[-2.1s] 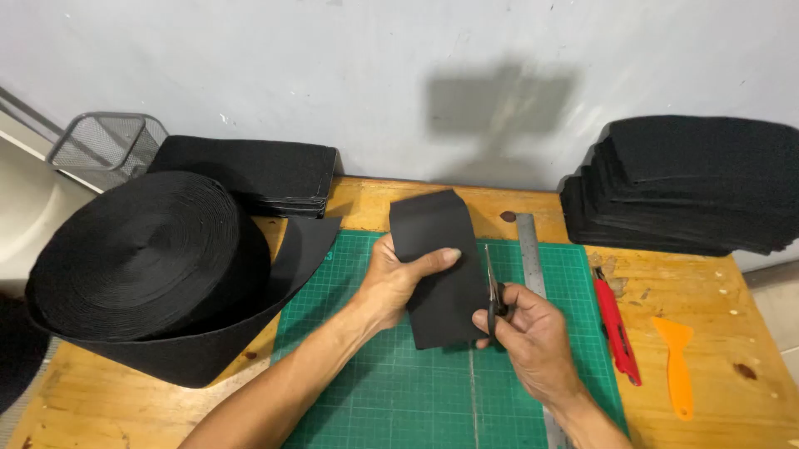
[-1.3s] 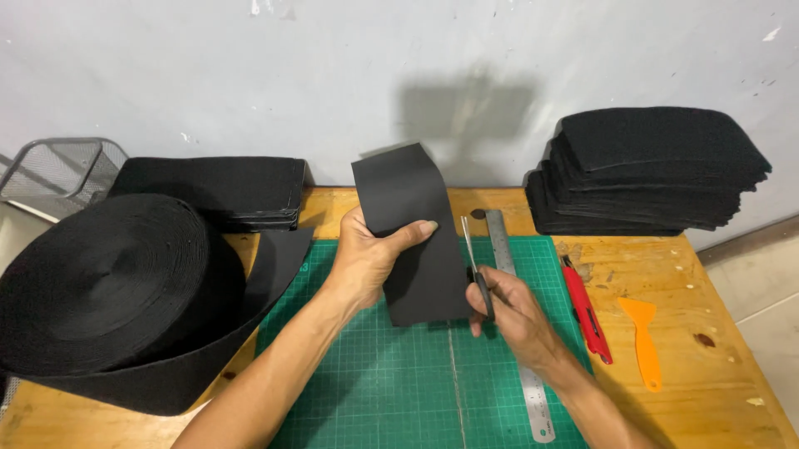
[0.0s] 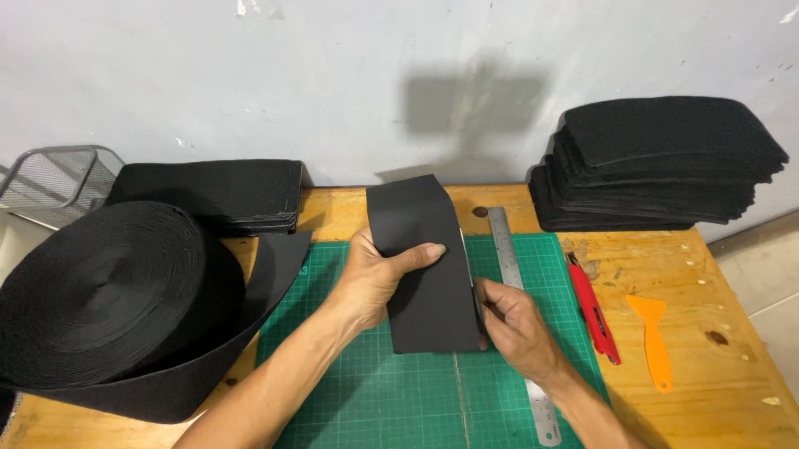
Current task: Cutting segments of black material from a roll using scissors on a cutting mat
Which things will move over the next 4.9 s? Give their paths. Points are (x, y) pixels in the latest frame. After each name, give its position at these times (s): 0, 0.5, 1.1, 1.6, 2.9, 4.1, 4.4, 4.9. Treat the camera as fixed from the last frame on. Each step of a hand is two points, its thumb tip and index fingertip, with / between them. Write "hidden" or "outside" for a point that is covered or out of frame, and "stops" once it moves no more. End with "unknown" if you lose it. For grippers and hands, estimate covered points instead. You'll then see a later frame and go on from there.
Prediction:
rectangular piece of black material: (423, 262) (425, 260) (426, 262) (430, 270) (408, 264) (422, 284) (424, 284) (432, 290)
left hand: (440, 250)/(428, 236) (441, 252)/(428, 232) (443, 259)/(429, 236) (450, 265)/(434, 245) (419, 232)/(407, 222) (434, 247)/(422, 237) (434, 245)/(424, 236) (441, 252)/(428, 240)
right hand: (467, 298)/(475, 326) (470, 301)/(468, 324) (469, 299)/(470, 324) (473, 298)/(476, 326) (480, 305)/(469, 303) (464, 306)/(460, 331) (465, 302)/(441, 313) (470, 300)/(472, 323)

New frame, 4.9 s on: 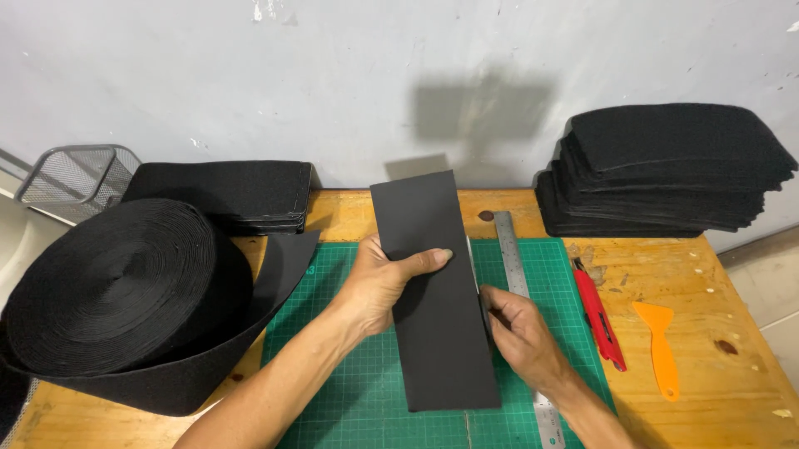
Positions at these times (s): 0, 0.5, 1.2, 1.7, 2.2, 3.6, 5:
rectangular piece of black material: (437, 292) (441, 297) (424, 304) (427, 305) (434, 312) (437, 320) (441, 325)
left hand: (447, 255)/(434, 242) (440, 249)/(428, 235) (428, 237)/(413, 226) (428, 239)/(414, 228) (441, 255)/(418, 243) (447, 259)/(430, 244) (440, 248)/(425, 238)
right hand: (475, 303)/(477, 326) (467, 318)/(469, 328) (476, 318)/(479, 335) (467, 312)/(472, 334) (466, 311)/(461, 333) (470, 310)/(459, 331) (459, 333)/(445, 316)

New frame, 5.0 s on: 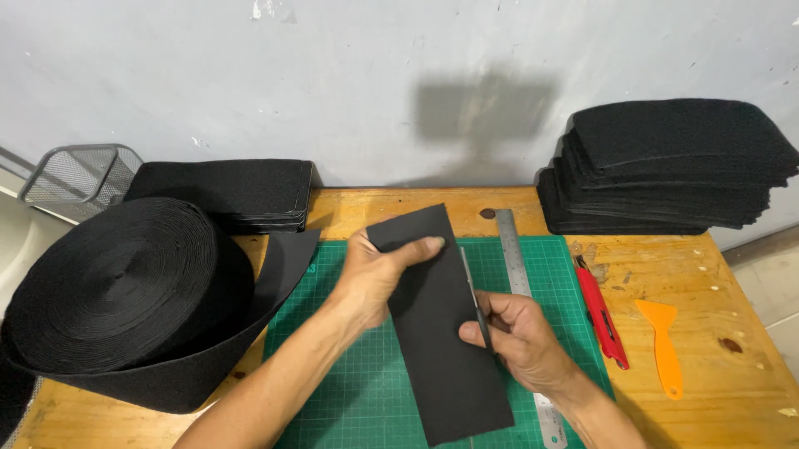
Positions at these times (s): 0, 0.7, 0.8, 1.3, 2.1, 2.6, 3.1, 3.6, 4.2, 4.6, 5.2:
rectangular piece of black material: (442, 322) (440, 330) (441, 330) (445, 336) (447, 342) (448, 344) (451, 347) (447, 348) (440, 338) (425, 354) (422, 301)
black-handled scissors: (478, 307) (473, 298) (471, 301) (474, 299) (475, 298) (478, 297) (481, 297) (480, 297) (490, 282) (499, 277) (511, 268)
left hand: (441, 245)/(426, 234) (435, 241)/(418, 229) (435, 242)/(418, 230) (445, 249)/(429, 237) (450, 252)/(444, 239) (453, 254)/(445, 241) (455, 257)/(450, 246) (456, 257)/(449, 246) (449, 252)/(439, 243) (458, 277)/(448, 248) (448, 275)/(421, 236)
right hand: (461, 330)/(446, 313) (471, 309)/(484, 335) (466, 312)/(458, 329) (468, 308)/(454, 328) (468, 304)/(455, 323) (472, 304)/(451, 318) (473, 304)/(453, 317) (472, 303)/(470, 325) (484, 297)/(476, 319) (488, 294)/(480, 304) (493, 286)/(505, 275)

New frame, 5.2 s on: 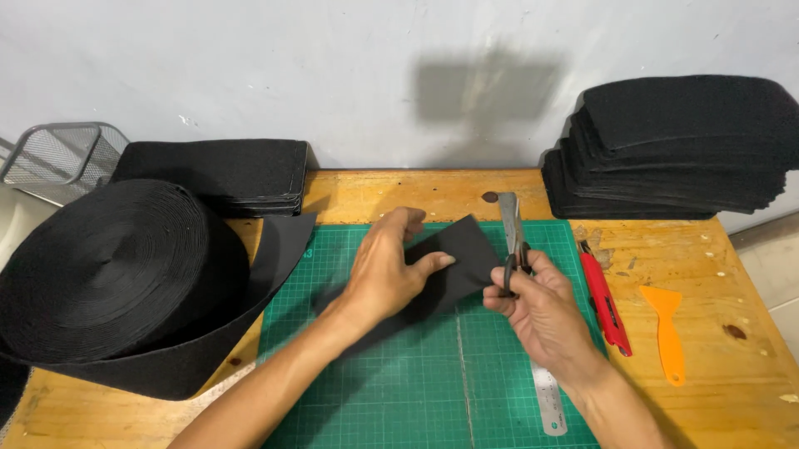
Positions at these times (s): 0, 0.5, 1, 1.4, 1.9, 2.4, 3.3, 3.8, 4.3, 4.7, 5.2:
rectangular piece of black material: (422, 287) (440, 234) (441, 243) (439, 233) (379, 211) (384, 221) (388, 225) (390, 226) (394, 227) stops
black-handled scissors: (514, 253) (526, 256) (503, 261) (500, 259) (478, 289) stops
left hand: (450, 260)/(421, 220) (487, 268)/(484, 282) (505, 320)/(499, 265) (477, 260)/(469, 271) (444, 225)/(439, 230) (450, 233)/(443, 230) (455, 240)/(447, 239) (454, 240)/(448, 242) (456, 242)/(449, 242) (458, 244)/(454, 248) (462, 247)/(458, 251)
right hand: (495, 272)/(508, 261) (507, 273)/(519, 256) (486, 292)/(498, 264) (483, 288)/(491, 267) (469, 307)/(467, 326) (467, 307)/(475, 333) (474, 306)/(480, 334) (471, 306)/(472, 333) (473, 302)/(474, 331) (471, 301)/(466, 325) (478, 306)/(479, 330)

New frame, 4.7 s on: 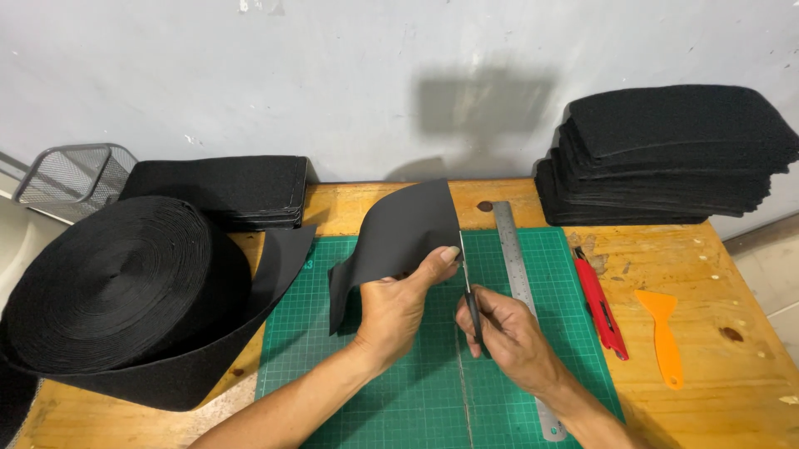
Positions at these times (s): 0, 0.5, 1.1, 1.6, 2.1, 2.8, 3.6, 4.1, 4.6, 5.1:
rectangular piece of black material: (390, 237) (392, 240) (395, 241) (396, 244) (419, 254) (431, 211) (446, 217) (421, 245) (402, 326) (376, 282)
black-handled scissors: (471, 294) (472, 294) (474, 293) (477, 295) (522, 266) (503, 274) (495, 268) (486, 271) (485, 271) (491, 278)
left hand: (450, 251)/(447, 255) (454, 254)/(452, 258) (458, 257)/(454, 259) (456, 260)/(456, 261) (482, 283)/(478, 283) (449, 283)/(438, 242) (454, 268)/(442, 259) (441, 293)/(436, 286) (448, 298)/(441, 278) (411, 242)/(396, 236)
right hand: (465, 306)/(462, 330) (473, 312)/(474, 335) (467, 305)/(466, 331) (475, 311)/(460, 332) (497, 287)/(514, 260) (482, 300)/(496, 270) (476, 286)/(492, 276) (475, 302)/(490, 269) (469, 301)/(497, 266) (479, 294)/(472, 291)

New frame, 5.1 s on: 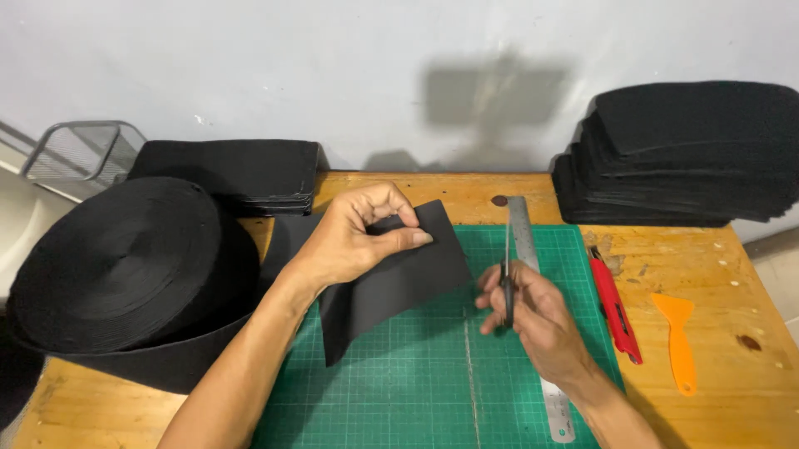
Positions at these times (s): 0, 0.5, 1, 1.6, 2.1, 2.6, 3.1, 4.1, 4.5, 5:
rectangular piece of black material: (390, 277) (378, 265) (389, 280) (391, 281) (393, 282) (393, 281) (392, 283) (377, 293) (377, 298) (375, 306)
black-handled scissors: (507, 277) (476, 303) (476, 300) (476, 300) (476, 303) (477, 299) (474, 302) (466, 310) stops
left hand: (427, 237)/(412, 231) (407, 223)/(396, 213) (426, 241)/(419, 228) (428, 240)/(419, 227) (431, 244)/(422, 231) (428, 243)/(422, 230) (427, 244)/(421, 231) (424, 256)/(422, 243) (425, 253)/(402, 243) (434, 269)/(422, 252)
right hand: (494, 293)/(485, 289) (475, 328)/(470, 335) (478, 313)/(484, 342) (471, 317)/(472, 339) (472, 320)/(471, 337) (470, 319)/(472, 339) (464, 324)/(471, 339) (466, 327)/(471, 354) (461, 330)/(473, 352) (459, 328)/(467, 352)

